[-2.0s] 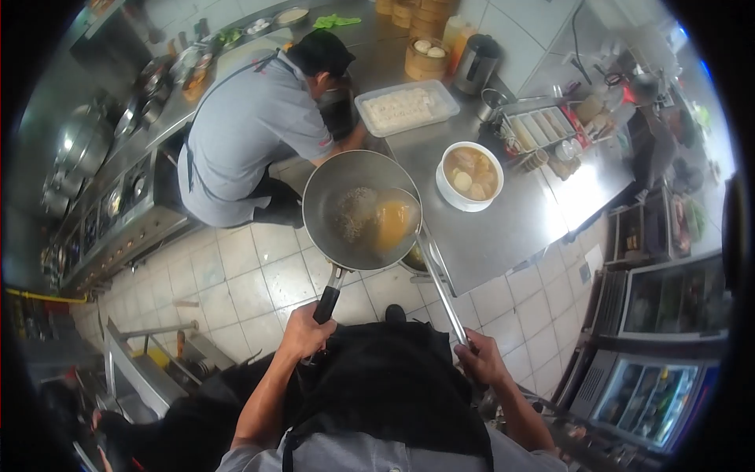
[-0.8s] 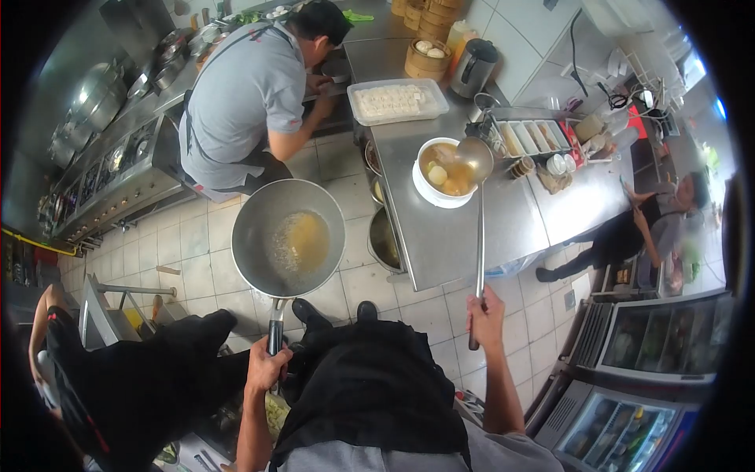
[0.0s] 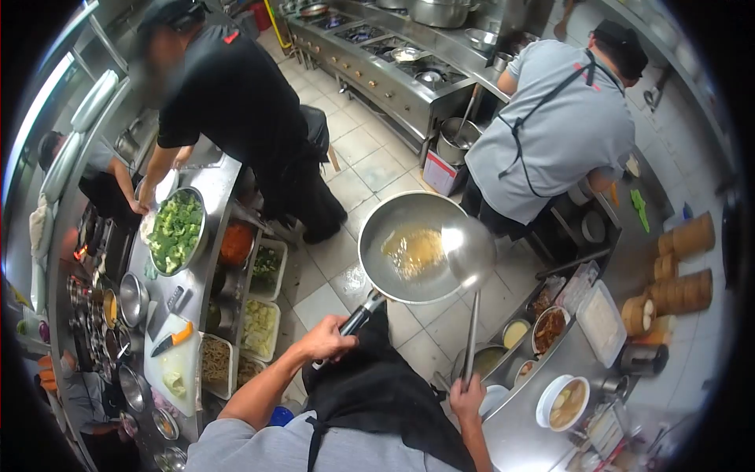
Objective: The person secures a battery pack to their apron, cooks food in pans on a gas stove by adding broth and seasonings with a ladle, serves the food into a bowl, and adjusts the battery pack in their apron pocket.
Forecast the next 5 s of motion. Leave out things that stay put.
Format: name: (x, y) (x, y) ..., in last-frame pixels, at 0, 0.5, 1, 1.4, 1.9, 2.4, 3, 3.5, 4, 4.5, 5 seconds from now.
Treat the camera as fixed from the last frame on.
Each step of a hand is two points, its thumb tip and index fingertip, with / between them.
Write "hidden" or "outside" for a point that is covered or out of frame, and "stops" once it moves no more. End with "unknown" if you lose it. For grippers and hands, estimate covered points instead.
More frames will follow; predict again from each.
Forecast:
grey frying pan with black handle: (413, 248) (375, 114) (364, 54) (351, 24) outside outside outside stops
long steel ladle with wooden grip: (475, 304) (422, 128) (398, 51) (402, 6) outside outside outside outside outside outside outside
left hand: (356, 339)/(353, 338) (360, 181)/(355, 184) (364, 91)/(362, 94) (354, 50)/(352, 52) (346, 5)/(345, 6) outside outside stops
right hand: (456, 379)/(464, 382) (438, 194)/(444, 195) (406, 73)/(408, 76) (410, 19)/(409, 20) outside outside outside outside outside outside outside

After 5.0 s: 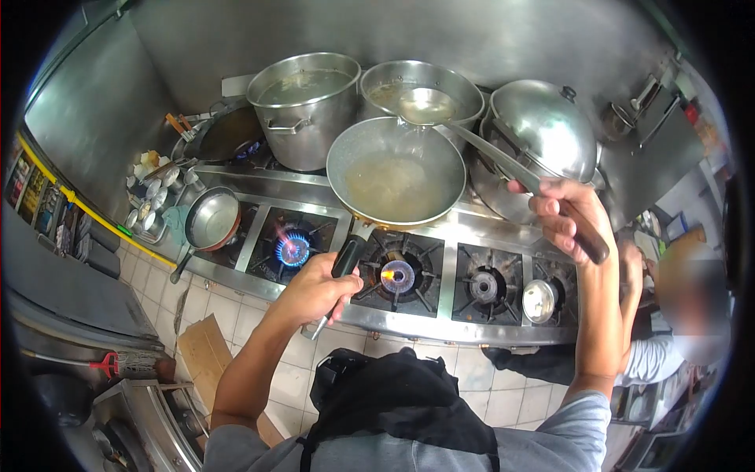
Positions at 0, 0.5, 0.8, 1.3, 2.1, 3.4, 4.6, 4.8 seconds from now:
grey frying pan with black handle: (395, 172) (395, 173) (395, 172) (396, 172) (395, 172) (395, 175) (404, 265) (403, 266)
long steel ladle with wooden grip: (490, 151) (486, 168) (479, 117) (458, 118) (485, 195) (464, 137) (438, 314) (434, 317)
left hand: (361, 281)/(356, 278) (357, 279)/(352, 276) (358, 279)/(352, 276) (362, 280)/(354, 277) (359, 278)/(351, 274) (359, 286)/(353, 280) (380, 332)/(376, 329) (342, 321)/(357, 329)
right hand: (548, 181)/(520, 184) (540, 251)/(528, 225) (514, 163)/(511, 153) (478, 110)/(470, 117) (526, 267)/(514, 244) (535, 160)/(501, 165) (432, 368)/(443, 348) (428, 367)/(438, 349)

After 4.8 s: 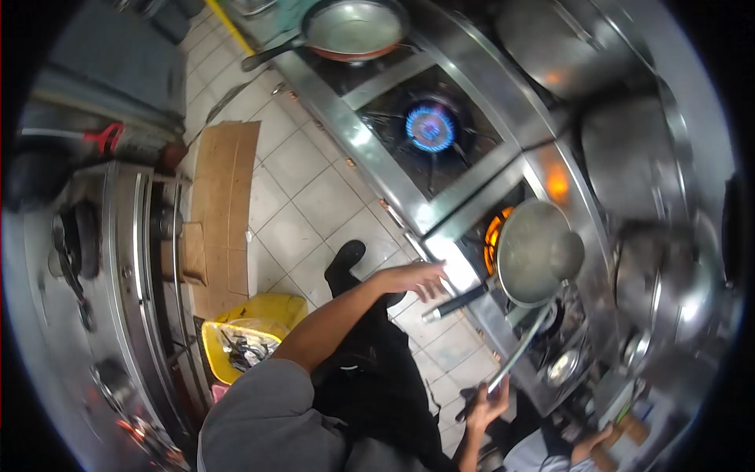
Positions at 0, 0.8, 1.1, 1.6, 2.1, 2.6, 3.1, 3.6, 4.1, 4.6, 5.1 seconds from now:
long steel ladle with wooden grip: (528, 337) (526, 317) (534, 324) (536, 334) (542, 335) (547, 334) (552, 353) (548, 440) (515, 442) (544, 365) (520, 340)
small steel bowl: (564, 366) (564, 366) (564, 366) (564, 366) (564, 366) (564, 366) (564, 366) (564, 366) (565, 365) (596, 298) (571, 253)
left hand: (444, 263)/(446, 279) (349, 157)/(348, 154) (350, 155)/(349, 152) (352, 158)/(351, 155) (381, 234)/(385, 233) (431, 265)/(439, 271) (427, 352)/(419, 348) (542, 380)/(544, 369) (564, 356)/(562, 350) (595, 290)/(594, 284) (573, 248)/(575, 249)
right hand: (485, 380)/(503, 367) (473, 367)/(496, 359) (478, 378)/(502, 367) (484, 386)/(505, 375) (492, 381)/(512, 372) (496, 384)/(515, 376) (504, 402)/(514, 384) (513, 452)/(519, 446) (479, 459)/(485, 451) (499, 397)/(505, 382) (479, 365)/(483, 350)

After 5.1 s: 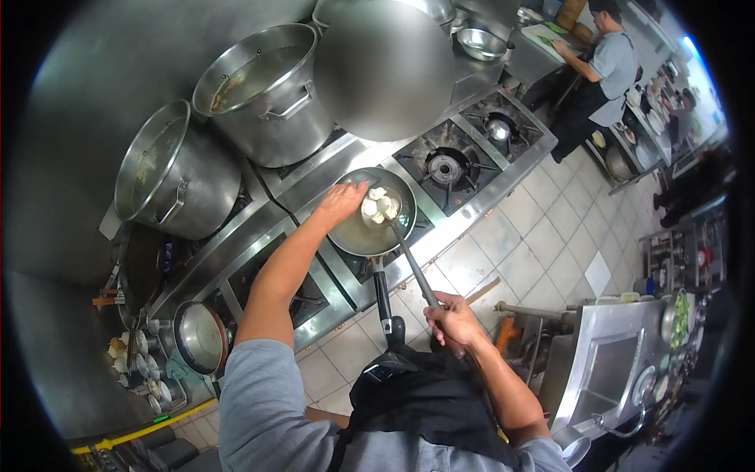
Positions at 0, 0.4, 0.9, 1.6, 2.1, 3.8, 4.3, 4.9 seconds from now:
long steel ladle with wooden grip: (414, 267) (420, 264) (493, 253) (618, 281) (586, 407) (587, 370) (576, 324) (558, 274)
small steel bowl: (357, 196) (344, 183) (374, 154) (576, 200) (613, 312) (549, 202) (512, 107) (451, 15)
left hand: (355, 192)/(356, 188) (336, 186)/(339, 180) (375, 156)/(367, 152) (594, 190)/(598, 189) (629, 301)/(632, 297) (569, 190)/(569, 189) unknown
right hand: (427, 308)/(419, 299) (442, 317)/(443, 286) (504, 326)/(515, 300) (600, 309)/(599, 304) (566, 409)/(570, 414) (581, 370)/(582, 371) unknown

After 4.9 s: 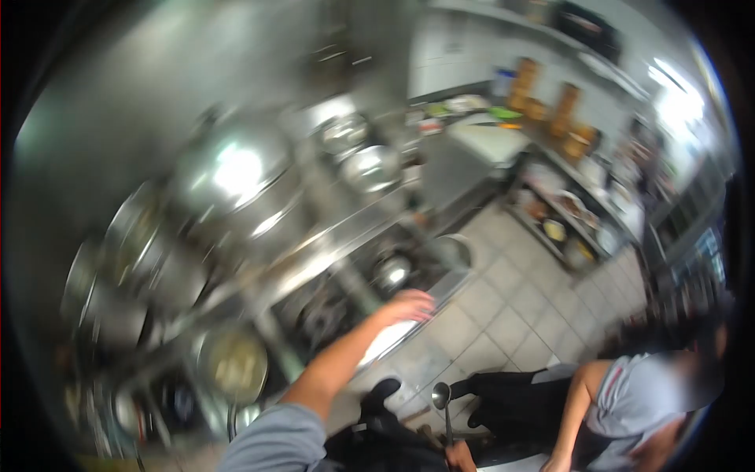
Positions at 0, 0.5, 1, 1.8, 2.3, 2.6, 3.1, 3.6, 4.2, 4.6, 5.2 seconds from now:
long steel ladle with wooden grip: (448, 427) outside outside hidden hidden hidden hidden hidden hidden hidden hidden
left hand: (427, 299)/(431, 295) outside/(356, 468) outside unknown
right hand: (446, 445)/(449, 445) outside/(374, 470) outside (96, 442)/(94, 432) (90, 447)/(92, 445) (100, 449)/(104, 449) (94, 444)/(98, 446) (98, 440)/(100, 439) (91, 441)/(92, 440) (100, 437)/(104, 438) (91, 441)/(92, 440)

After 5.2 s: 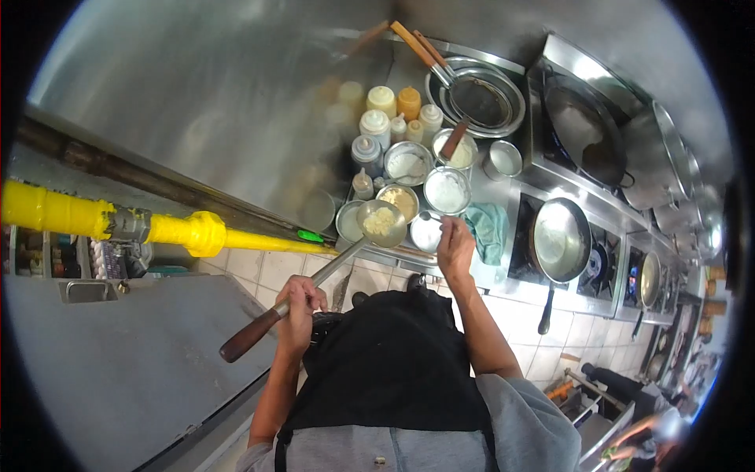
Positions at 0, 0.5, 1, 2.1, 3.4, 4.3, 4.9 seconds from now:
long steel ladle with wooden grip: (327, 270) (328, 278) (337, 287) (628, 343) (652, 309) (654, 322) (661, 326)
small metal seasoning spoon: (433, 218) (441, 235) (411, 207) hidden hidden hidden hidden
squeeze bottle of dark sauce: (362, 184) (362, 184) (362, 184) hidden (344, 185) (645, 309) hidden
left hand: (291, 279)/(312, 290) (292, 287)/(309, 298) (304, 296)/(318, 306) (592, 366)/(612, 341) (346, 176)/(326, 180) (647, 305)/(645, 291) (654, 286)/(654, 281)
right hand: (442, 221)/(441, 219) (465, 227)/(459, 231) (423, 217)/(420, 216) (612, 375)/(608, 370) (645, 317)/(641, 320) (643, 343)/(640, 344) (653, 350)/(650, 348)

